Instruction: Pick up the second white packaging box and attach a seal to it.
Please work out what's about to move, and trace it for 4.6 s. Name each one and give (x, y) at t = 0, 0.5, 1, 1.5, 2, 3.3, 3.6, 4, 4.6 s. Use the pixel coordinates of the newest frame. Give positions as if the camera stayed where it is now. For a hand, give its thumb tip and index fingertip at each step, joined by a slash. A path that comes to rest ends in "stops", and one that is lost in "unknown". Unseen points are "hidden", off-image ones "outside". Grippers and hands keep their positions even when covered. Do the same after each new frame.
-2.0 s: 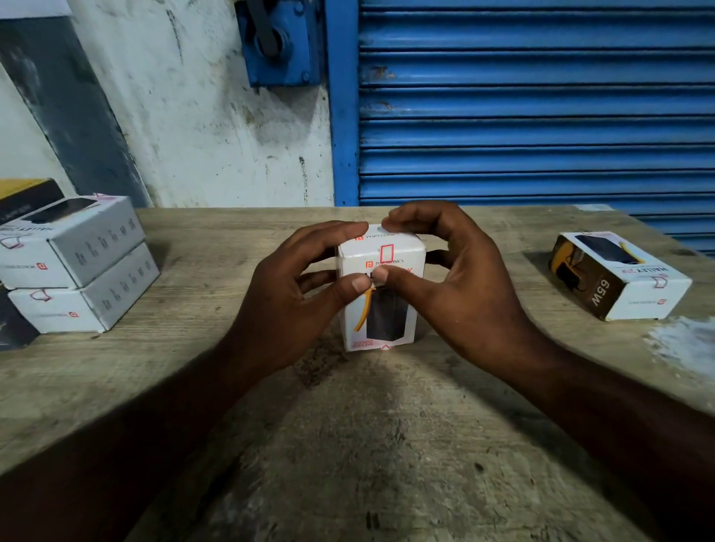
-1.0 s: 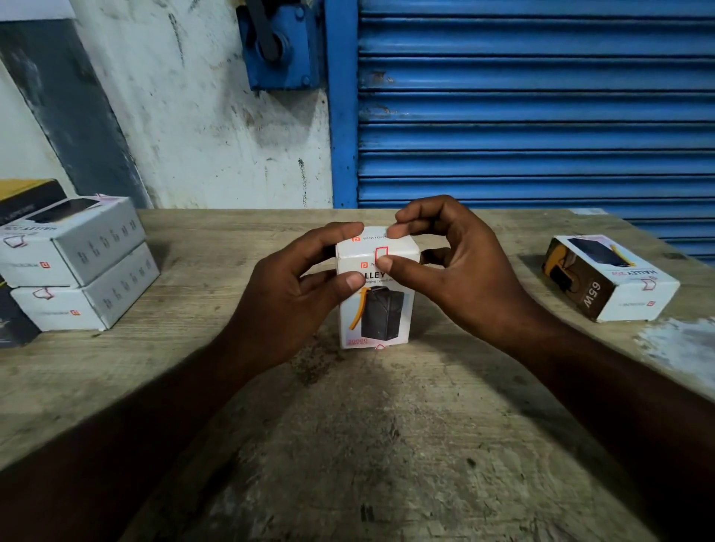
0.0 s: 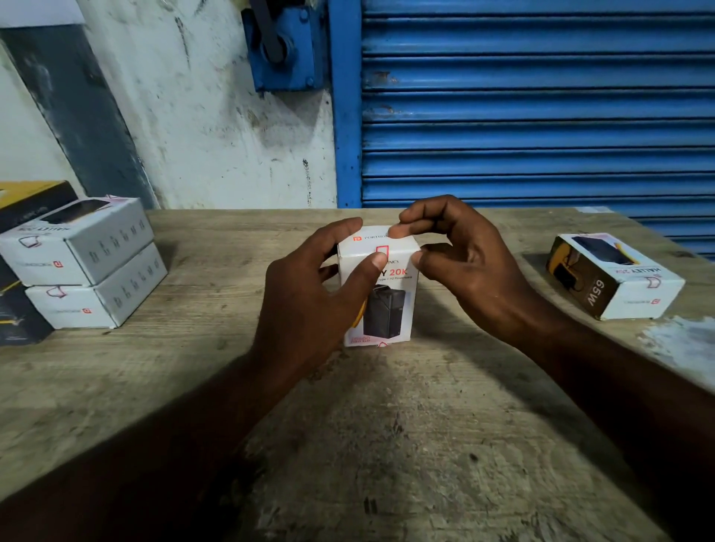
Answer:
left hand: (376, 252)/(357, 216) (348, 261)/(352, 212) (349, 255)/(350, 214) (377, 257)/(354, 212) (346, 257)/(348, 215) (354, 260)/(355, 217) (355, 268)/(357, 218) (361, 274)/(364, 222) (357, 268)/(359, 218)
right hand: (414, 255)/(404, 220) (381, 260)/(402, 215) (387, 260)/(402, 215) (401, 256)/(401, 219) (388, 259)/(403, 216) (381, 260)/(388, 217) (382, 277)/(386, 220) (401, 278)/(393, 219) (386, 264)/(385, 225)

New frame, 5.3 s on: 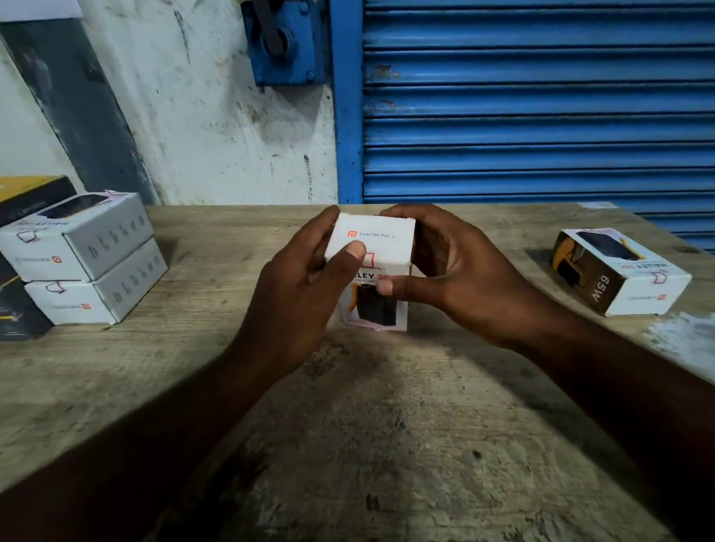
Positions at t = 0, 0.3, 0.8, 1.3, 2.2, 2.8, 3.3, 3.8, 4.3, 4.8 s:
white Halley 20K power bank box: (373, 272) (371, 256) (376, 258) (380, 259) (374, 256) (376, 253) (375, 284) (372, 286) (380, 288) (379, 287)
left hand: (361, 246)/(348, 202) (369, 260)/(342, 213) (342, 262)/(342, 219) (347, 265)/(337, 218) (373, 267)/(345, 207) (367, 262)/(345, 209) (363, 252)/(335, 192) (353, 252)/(333, 202) (355, 257)/(333, 208) (348, 255)/(332, 207)
right hand: (381, 290)/(382, 223) (380, 295)/(380, 225) (375, 292)/(380, 227) (396, 254)/(385, 228) (378, 290)/(380, 228) (381, 287)/(388, 209) (386, 259)/(376, 217) (381, 261)/(369, 223) (375, 252)/(371, 236) (387, 249)/(375, 226)

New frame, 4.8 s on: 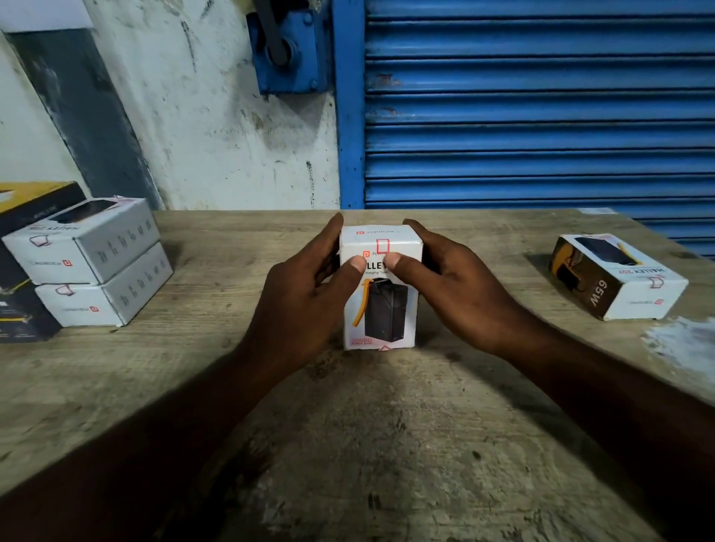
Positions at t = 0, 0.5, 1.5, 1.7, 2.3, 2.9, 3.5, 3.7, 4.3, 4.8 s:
white Halley 20K power bank box: (381, 291) (378, 275) (363, 273) (367, 273) (369, 270) (368, 284) (372, 292) stops
clear seal sticker with red outline: (385, 348) (382, 329) (374, 282) (377, 277) (384, 272) (376, 292) (381, 299) stops
left hand: (351, 259)/(335, 212) (364, 281)/(366, 246) (338, 257)/(349, 256) (343, 263)/(352, 247) (376, 297)/(343, 217) (369, 310)/(360, 248) (375, 313)/(357, 255) (371, 314)/(361, 255) (369, 314)/(367, 254) (369, 314)/(368, 253)
right hand: (388, 254)/(377, 232) (397, 255)/(390, 234) (378, 303)/(378, 246) (380, 298)/(381, 245) (382, 292)/(383, 250) (380, 305)/(378, 271) (379, 313)/(367, 280) (378, 313)/(364, 284) (380, 316)/(370, 290) (378, 322)/(380, 295)

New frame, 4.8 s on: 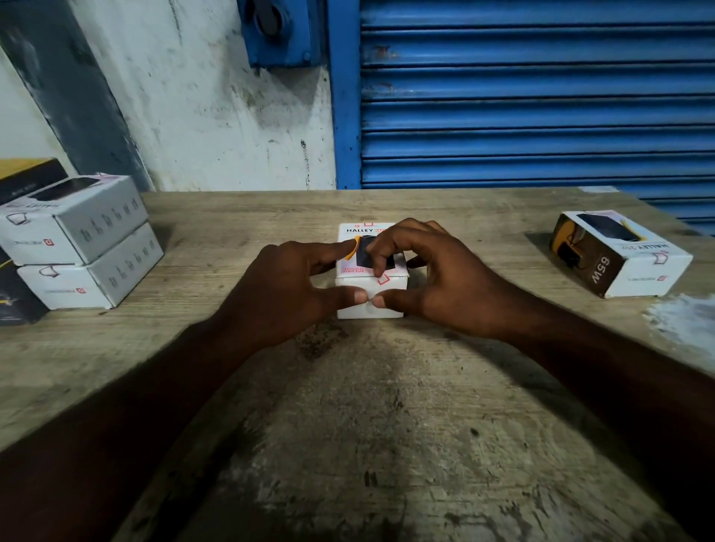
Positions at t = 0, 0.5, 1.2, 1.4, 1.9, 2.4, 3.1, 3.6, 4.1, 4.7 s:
left hand: (366, 292)/(364, 230) (366, 294)/(362, 230) (365, 293)/(363, 231) (364, 292)/(364, 233) (366, 290)/(361, 234) (364, 290)/(353, 232) (364, 289)/(352, 235) (369, 288)/(359, 232) (356, 282)/(348, 231) (350, 272)/(347, 232)
right hand: (374, 300)/(377, 273) (377, 292)/(370, 267) (379, 279)/(373, 270) (379, 277)/(378, 272) (389, 257)/(376, 262) (382, 278)/(376, 272) (379, 275)/(370, 267) (373, 286)/(364, 269) (377, 288)/(370, 273) (374, 292)/(370, 280)

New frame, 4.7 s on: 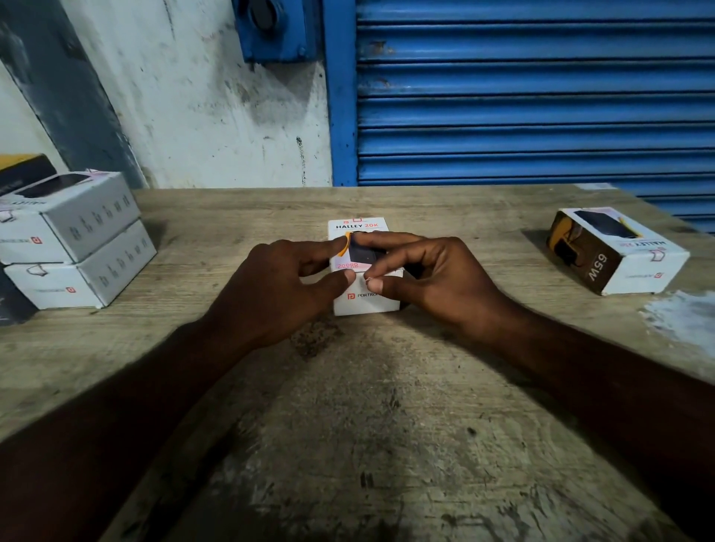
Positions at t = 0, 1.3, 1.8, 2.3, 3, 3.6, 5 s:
left hand: (346, 270)/(343, 229) (335, 257)/(343, 230) (336, 257)/(343, 227) (334, 258)/(342, 230) (340, 255)/(345, 228) stops
right hand: (370, 289)/(366, 277) (368, 280)/(367, 265) (363, 297)/(368, 268) (370, 276)/(369, 264) (369, 274)/(370, 272) (371, 277)/(370, 277) (363, 287)/(365, 248)

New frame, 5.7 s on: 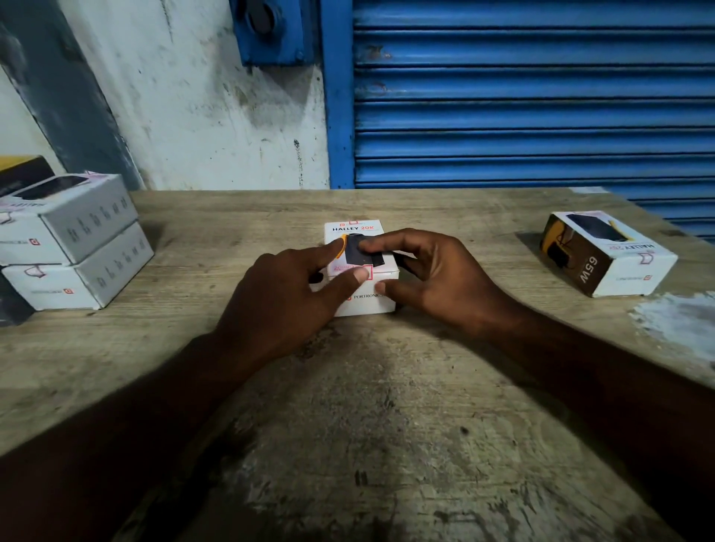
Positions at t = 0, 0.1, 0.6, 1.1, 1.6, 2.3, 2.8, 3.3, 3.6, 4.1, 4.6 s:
white Halley 20K power bank box: (361, 267) (360, 267) (360, 266) (362, 266) (362, 267) (360, 267) (363, 266) (364, 265) (375, 250) (372, 225) (360, 229)
clear seal sticker with red outline: (366, 272) (367, 272) (366, 272) (369, 272) (369, 271) (368, 273) (371, 274) (370, 273) (384, 269) (366, 266) (359, 281)
left hand: (372, 268)/(344, 235) (374, 276)/(342, 231) (364, 285)/(340, 235) (367, 275)/(345, 234) (368, 271)/(339, 229) (359, 286)/(340, 229) (359, 286)/(345, 230) (357, 287)/(342, 233) (363, 286)/(334, 212) (353, 267)/(343, 213) (352, 278)/(349, 223)
right hand: (379, 288)/(366, 246) (385, 291)/(366, 245) (369, 278)/(364, 247) (373, 275)/(364, 246) (387, 269)/(367, 249) (366, 270)/(363, 232) (364, 261)/(384, 221) (363, 265)/(387, 231) (379, 235)/(398, 221) (378, 261)/(392, 220) (375, 265)/(392, 221)

